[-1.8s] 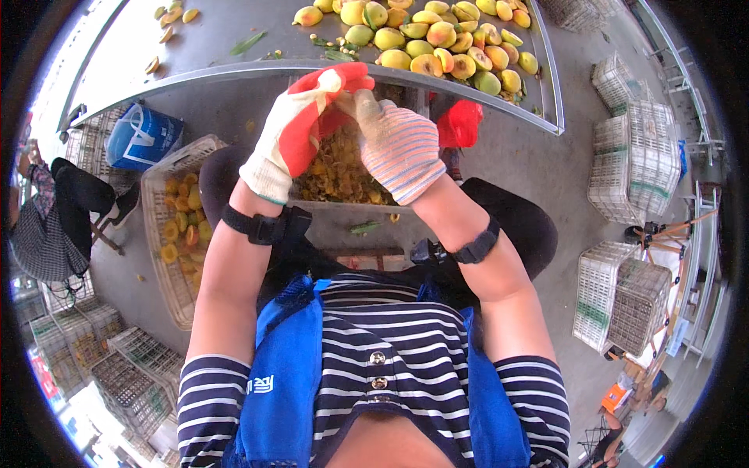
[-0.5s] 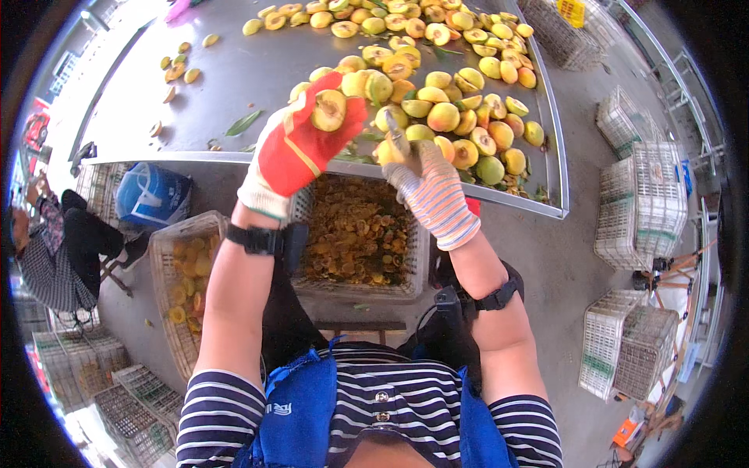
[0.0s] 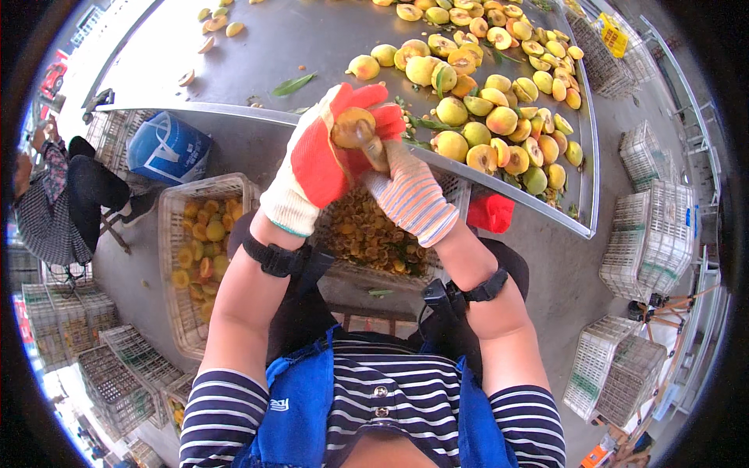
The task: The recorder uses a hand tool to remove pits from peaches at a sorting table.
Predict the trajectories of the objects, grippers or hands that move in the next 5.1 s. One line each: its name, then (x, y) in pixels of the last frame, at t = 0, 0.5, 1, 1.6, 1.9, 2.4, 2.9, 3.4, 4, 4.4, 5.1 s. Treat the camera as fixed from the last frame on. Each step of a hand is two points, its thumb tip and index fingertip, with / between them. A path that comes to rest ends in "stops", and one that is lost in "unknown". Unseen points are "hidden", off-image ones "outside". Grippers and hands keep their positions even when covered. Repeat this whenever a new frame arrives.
wooden-handled pitting tool: (371, 145) (369, 137) (372, 141) (371, 165) (372, 164) (365, 161) (368, 163) (374, 159) (382, 153) (377, 155) hidden
yellow peach half: (352, 126) (353, 123) (359, 127) (361, 144) (364, 142) (358, 140) (359, 144) (356, 154) (375, 140) (355, 144) (360, 155)
left hand: (335, 92)/(380, 95) (332, 89)/(372, 87) (334, 94)/(374, 86) (358, 83)/(394, 106) (360, 85)/(390, 100) (342, 86)/(375, 97) (354, 91)/(393, 113) (365, 104)/(388, 132) (369, 94)/(402, 93) (351, 89)/(389, 105) (369, 107)/(393, 140)
right hand: (362, 175)/(373, 153) (354, 160)/(373, 157) (371, 170)/(384, 157) (368, 188)/(378, 165) (370, 187)/(375, 160) (349, 176)/(357, 157) (384, 172)/(388, 168) (380, 180)/(385, 179) (381, 172)/(388, 153) (392, 166)/(397, 159) (378, 175)/(381, 176)

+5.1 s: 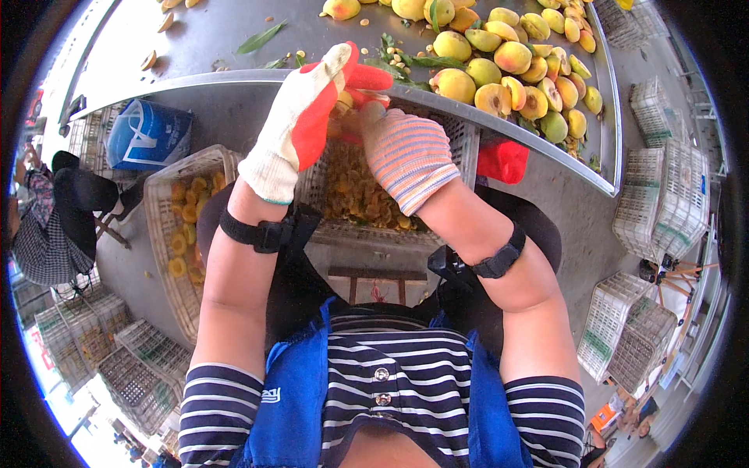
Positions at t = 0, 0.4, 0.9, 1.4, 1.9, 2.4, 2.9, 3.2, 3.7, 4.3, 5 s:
wooden-handled pitting tool: hidden hidden (367, 103) (346, 108) (351, 116) (347, 120) (347, 125) (345, 137) (394, 151) (435, 57) (406, 42)
yellow peach half: (342, 104) (338, 97) (333, 87) (322, 91) (334, 87) (338, 91) (343, 96) (333, 102) (284, 92) hidden hidden
yellow peach half: (453, 85) (453, 85) (453, 85) (453, 85) (453, 85) (453, 85) (453, 85) (453, 85) (453, 85) (408, 74) (347, 65)
left hand: (345, 45)/(382, 82) (371, 66)/(381, 103) (290, 31)/(353, 23) (281, 34)/(340, 29) (322, 20)/(380, 38) (316, 34)/(370, 45) (351, 30)/(391, 63) (327, 39)/(388, 71) (256, 35)/(314, 27) (205, 69)/(237, 41) (323, 29)/(348, 10)
right hand: (368, 127)/(373, 127) (369, 140)/(369, 132) (361, 124)/(373, 106) (347, 134)/(351, 118) (340, 162)/(339, 153) (310, 156)/(307, 117) (312, 165)/(326, 159) (319, 178)/(326, 166) (403, 170)/(409, 158) (433, 82)/(454, 72) (378, 72)/(397, 51)

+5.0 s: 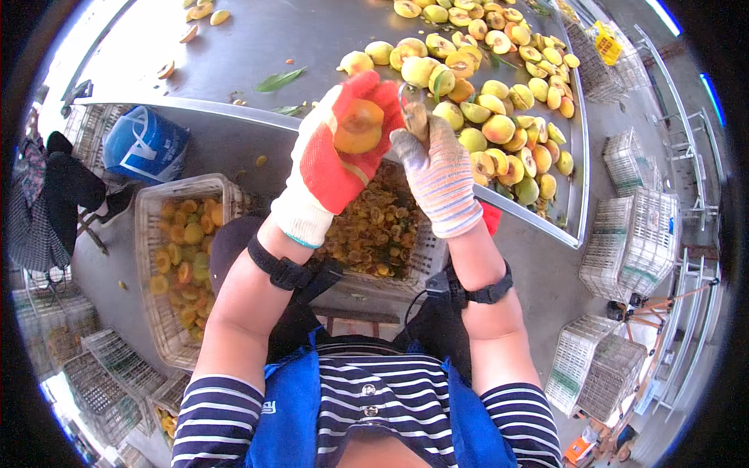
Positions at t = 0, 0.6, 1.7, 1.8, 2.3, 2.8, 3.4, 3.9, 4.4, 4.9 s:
wooden-handled pitting tool: (414, 115) (375, 158) (363, 178) (368, 176) (364, 181) (404, 209) (439, 95) (466, 105) (422, 84) (495, 130)
yellow peach half: (358, 125) (366, 142) (357, 152) (360, 145) (364, 147) (339, 143) hidden hidden hidden hidden
left hand: (354, 97)/(372, 79) (356, 95)/(397, 101) (370, 99)/(396, 124) (373, 94)/(404, 114) (363, 87)/(411, 113) (333, 88)/(376, 99) (259, 69)/(294, 54) (323, 80)/(359, 73) (323, 94)/(354, 81) (346, 99)/(371, 87)
right hand: (388, 139)/(405, 121) (376, 179)/(389, 169) (344, 211)/(350, 205) (345, 210)/(351, 203) (346, 212)/(348, 216) (414, 220)/(418, 212) (428, 111)/(442, 104) (454, 119)/(468, 115) (409, 104)/(429, 93) (477, 150)/(498, 135)

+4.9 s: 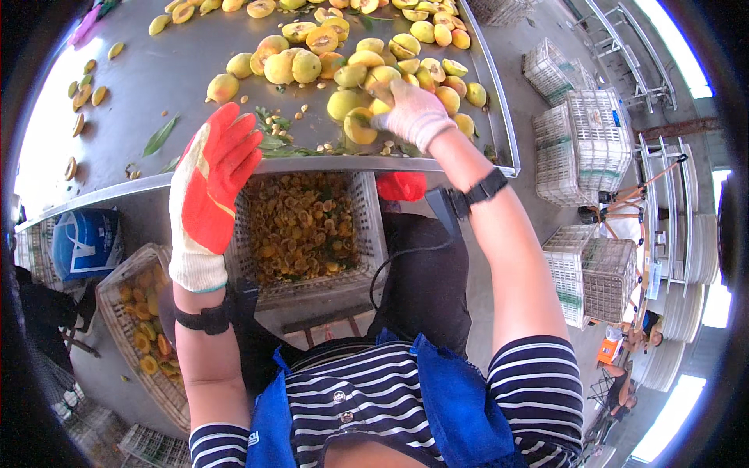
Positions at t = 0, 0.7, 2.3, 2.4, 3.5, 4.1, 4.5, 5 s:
wooden-handled pitting tool: (382, 91) (367, 61) (446, 119) (444, 110) (186, 163) (435, 147) (425, 115) (212, 123)
yellow-green peach half: (437, 139) (437, 139) (437, 139) (437, 139) (437, 139) (437, 139) (356, 138) (219, 153)
orange-yellow peach half: (360, 125) (345, 74) stops
left hand: (195, 142)/(227, 111) (207, 129)/(233, 107) (200, 136)/(230, 121) (200, 137)/(230, 121) (91, 187)/(112, 152) (134, 158)/(164, 126) (158, 147)/(190, 113) (171, 147)/(206, 109)
right hand: (372, 118)/(391, 94) (431, 102)/(433, 99) (454, 119)/(454, 113) (449, 117)/(450, 111) (217, 156)/(208, 154) (453, 153)/(450, 150) (426, 122)/(427, 111) (197, 158)/(208, 121)

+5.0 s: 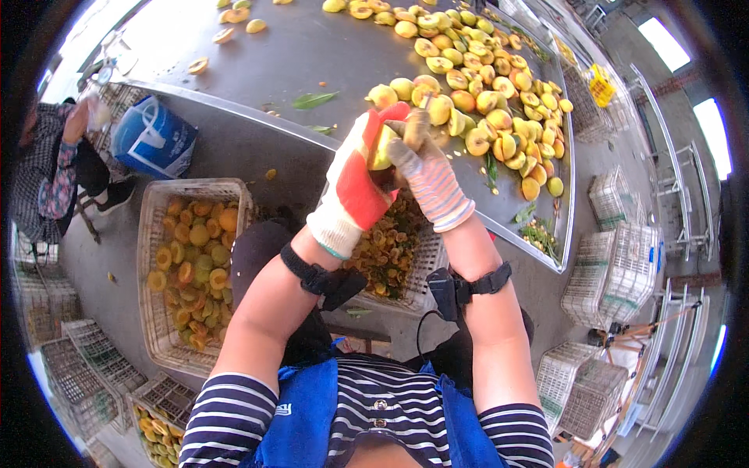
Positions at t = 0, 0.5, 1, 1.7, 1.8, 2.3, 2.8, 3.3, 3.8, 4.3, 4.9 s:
wooden-handled pitting tool: (414, 126) (386, 170) (380, 182) (364, 193) (361, 193) (371, 190) (371, 182) (363, 201) (374, 194) (376, 196) (360, 210)
yellow-green peach half: (382, 147) (357, 158) (368, 165) (364, 170) (363, 171) (361, 173) (370, 166) (376, 168) (382, 170) (377, 174) (367, 192)
left hand: (371, 119)/(404, 112) (321, 104)/(359, 100) (364, 109)/(393, 111) (376, 124)/(390, 140) (379, 125)/(391, 142) (367, 122)/(393, 130) (368, 123)/(388, 114) (388, 140)/(400, 144) (395, 128)/(409, 128) (401, 125)/(419, 145) (420, 164)/(407, 187)
right hand: (385, 141)/(388, 119) (384, 190)/(391, 160) (372, 208)/(381, 187) (370, 211)/(371, 204) (364, 218)/(370, 205) (365, 219)/(374, 194) (363, 205)/(377, 191) (362, 226)/(368, 207) (361, 215)/(371, 201) (356, 225)/(358, 213) (343, 234)/(343, 221)

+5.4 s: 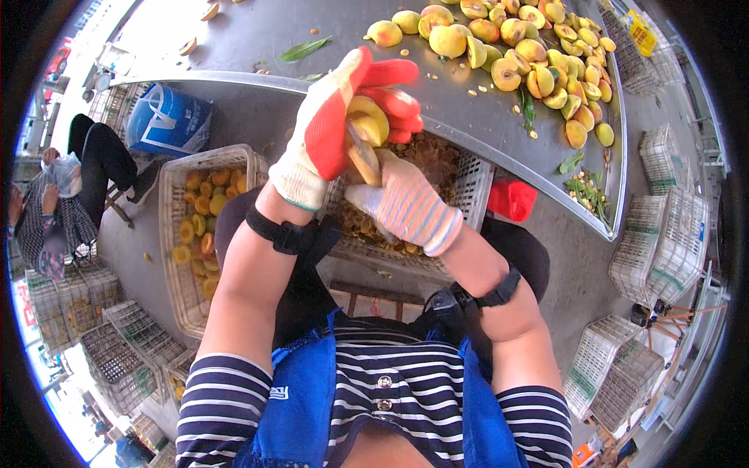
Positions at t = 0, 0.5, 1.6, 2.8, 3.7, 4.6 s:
wooden-handled pitting tool: (364, 158) (402, 162) (419, 35) (393, 121) (373, 132) (373, 136)
yellow-green peach half: (366, 121) (238, 120) hidden hidden hidden hidden
yellow peach half with red blush: (384, 34) (384, 34) (366, 58) (373, 104) (370, 104) (380, 108)
left hand: (359, 53)/(405, 77) (211, 67)/(255, 59) (277, 52)/(306, 26) (349, 51)/(394, 51) (380, 47)/(414, 64) (395, 59)/(422, 75)
right hand: (347, 195)/(352, 161) (401, 184)/(409, 166) (391, 45)/(385, 42) (394, 150)/(408, 135) (352, 167)/(360, 140) (353, 168)/(361, 148)

